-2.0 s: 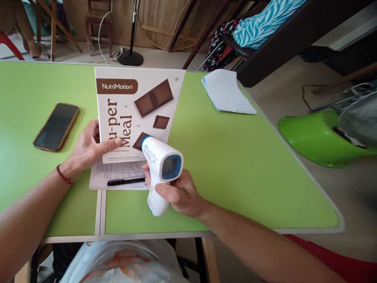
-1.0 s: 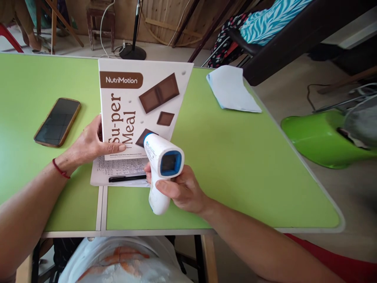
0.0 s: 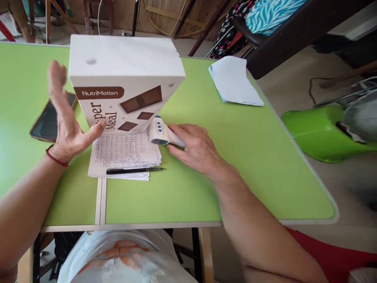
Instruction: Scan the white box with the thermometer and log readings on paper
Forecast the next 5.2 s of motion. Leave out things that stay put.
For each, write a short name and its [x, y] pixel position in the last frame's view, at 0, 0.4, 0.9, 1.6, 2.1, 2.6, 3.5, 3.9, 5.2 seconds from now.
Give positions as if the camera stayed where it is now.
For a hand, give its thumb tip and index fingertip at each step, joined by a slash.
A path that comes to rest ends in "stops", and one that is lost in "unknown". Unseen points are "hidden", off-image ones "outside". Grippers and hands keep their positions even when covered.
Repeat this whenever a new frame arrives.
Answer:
black pen: [134, 171] [134, 172] [185, 141] [194, 158] [188, 156] [186, 156] [187, 157] stops
right hand: [169, 143]/[165, 128] [152, 174]/[151, 175] [185, 160]/[189, 164] [155, 150]/[159, 152] [153, 152]/[158, 156] [152, 151]/[156, 157] [152, 151]/[157, 157] [153, 151]/[159, 157] [155, 150]/[160, 156]

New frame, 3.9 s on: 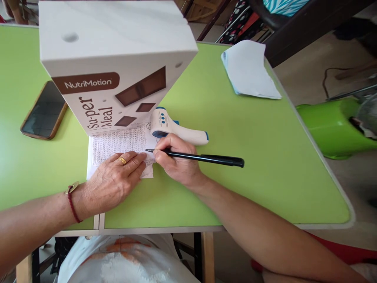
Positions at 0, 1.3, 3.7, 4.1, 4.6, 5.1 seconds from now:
white NutriMotion meal box: [117, 69] [117, 69] [139, 98] [142, 97] stops
white and blue infrared thermometer: [175, 130] [175, 130] [182, 181] [166, 170] [164, 171] [163, 173]
black pen: [197, 157] [198, 157] [131, 174] stops
left hand: [140, 175]/[144, 165] [141, 176]/[144, 166] [123, 133]/[111, 120] [123, 136]/[110, 121] stops
right hand: [156, 151]/[162, 157] [158, 149]/[163, 156] [167, 199]/[158, 189] [150, 191]/[157, 189] [152, 197]/[157, 188] [150, 198]/[158, 189]

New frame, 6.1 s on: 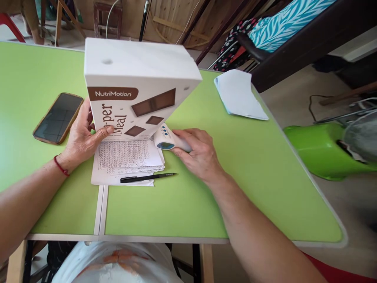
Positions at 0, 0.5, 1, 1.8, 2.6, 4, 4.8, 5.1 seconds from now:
black pen: [147, 178] [146, 176] [247, 178] [198, 166] [199, 165] [201, 164] stops
left hand: [119, 128]/[109, 106] [104, 117]/[75, 100] [130, 159]/[137, 155] [136, 177]/[143, 172] stops
right hand: [168, 146]/[170, 133] [163, 172]/[163, 175] [181, 166]/[189, 165] [157, 160]/[159, 165] [158, 160]/[162, 164] [160, 160]/[164, 165] stops

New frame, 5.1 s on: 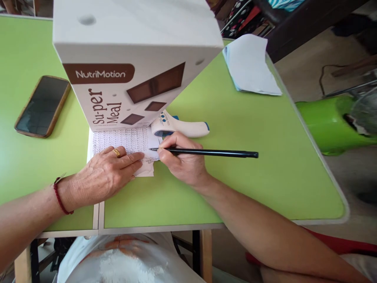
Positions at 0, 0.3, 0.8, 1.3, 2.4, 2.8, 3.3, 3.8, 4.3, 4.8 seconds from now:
white NutriMotion meal box: [133, 64] [133, 64] [133, 64] hidden [148, 118] [148, 118] [149, 118] [122, 61] [120, 72] [116, 62]
white and blue infrared thermometer: [177, 127] [177, 127] [177, 127] [167, 125] [196, 166] [195, 164] [197, 165] [246, 124] [173, 122] [181, 125]
black pen: [205, 153] [217, 157] [146, 171] [132, 180] stops
left hand: [135, 171]/[141, 165] [135, 171]/[140, 164] [119, 151]/[126, 157] unknown
right hand: [160, 149]/[163, 155] [164, 149]/[167, 153] [169, 161]/[164, 166] [169, 136]/[171, 114] [173, 204]/[163, 178] [171, 201]/[166, 182] [172, 203]/[161, 172] [191, 159]/[196, 133] [171, 132]/[172, 116] [172, 154]/[171, 155]

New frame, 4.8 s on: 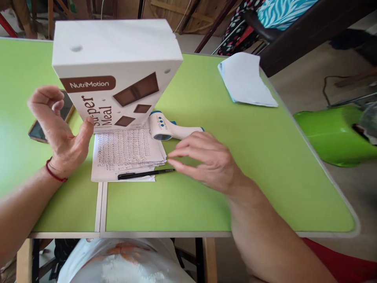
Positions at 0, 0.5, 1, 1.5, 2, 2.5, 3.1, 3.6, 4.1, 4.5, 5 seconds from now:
black pen: [146, 174] [164, 150] [210, 167] [198, 165] [197, 165] [198, 165] [199, 165] [199, 166] [203, 163] stops
left hand: [96, 116]/[64, 93] [118, 145]/[123, 140] [139, 175]/[143, 161] [138, 179]/[143, 162] stops
right hand: [167, 158]/[166, 158] [175, 164]/[178, 168] [160, 157]/[166, 158] [157, 158]/[163, 165] [156, 159]/[163, 166] [158, 158]/[164, 166] [159, 158]/[165, 166] [159, 158]/[165, 166] [161, 157]/[167, 164] [161, 157]/[166, 164] [162, 159]/[169, 166]

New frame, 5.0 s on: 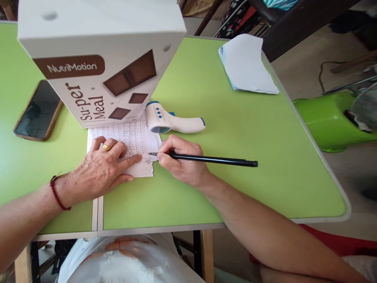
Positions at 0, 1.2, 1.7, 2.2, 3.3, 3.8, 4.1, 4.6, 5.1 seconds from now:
white NutriMotion meal box: [103, 60] [102, 66] [107, 67] [145, 122] [143, 123] [147, 123] [160, 78] [105, 64] [115, 68]
white and blue infrared thermometer: [171, 121] [171, 121] [173, 111] hidden [193, 165] [194, 171] [228, 179] [163, 121] [163, 125]
black pen: [204, 159] [144, 226] stops
left hand: [135, 177]/[139, 158] [107, 121]/[90, 88] [93, 115]/[48, 63] [121, 150]/[105, 113] [119, 154]/[106, 118] [122, 154]/[108, 115] [112, 143]/[96, 112] [90, 111]/[77, 81] unknown
right hand: [159, 153]/[167, 161] [161, 151]/[156, 144] [171, 130]/[181, 106] unknown

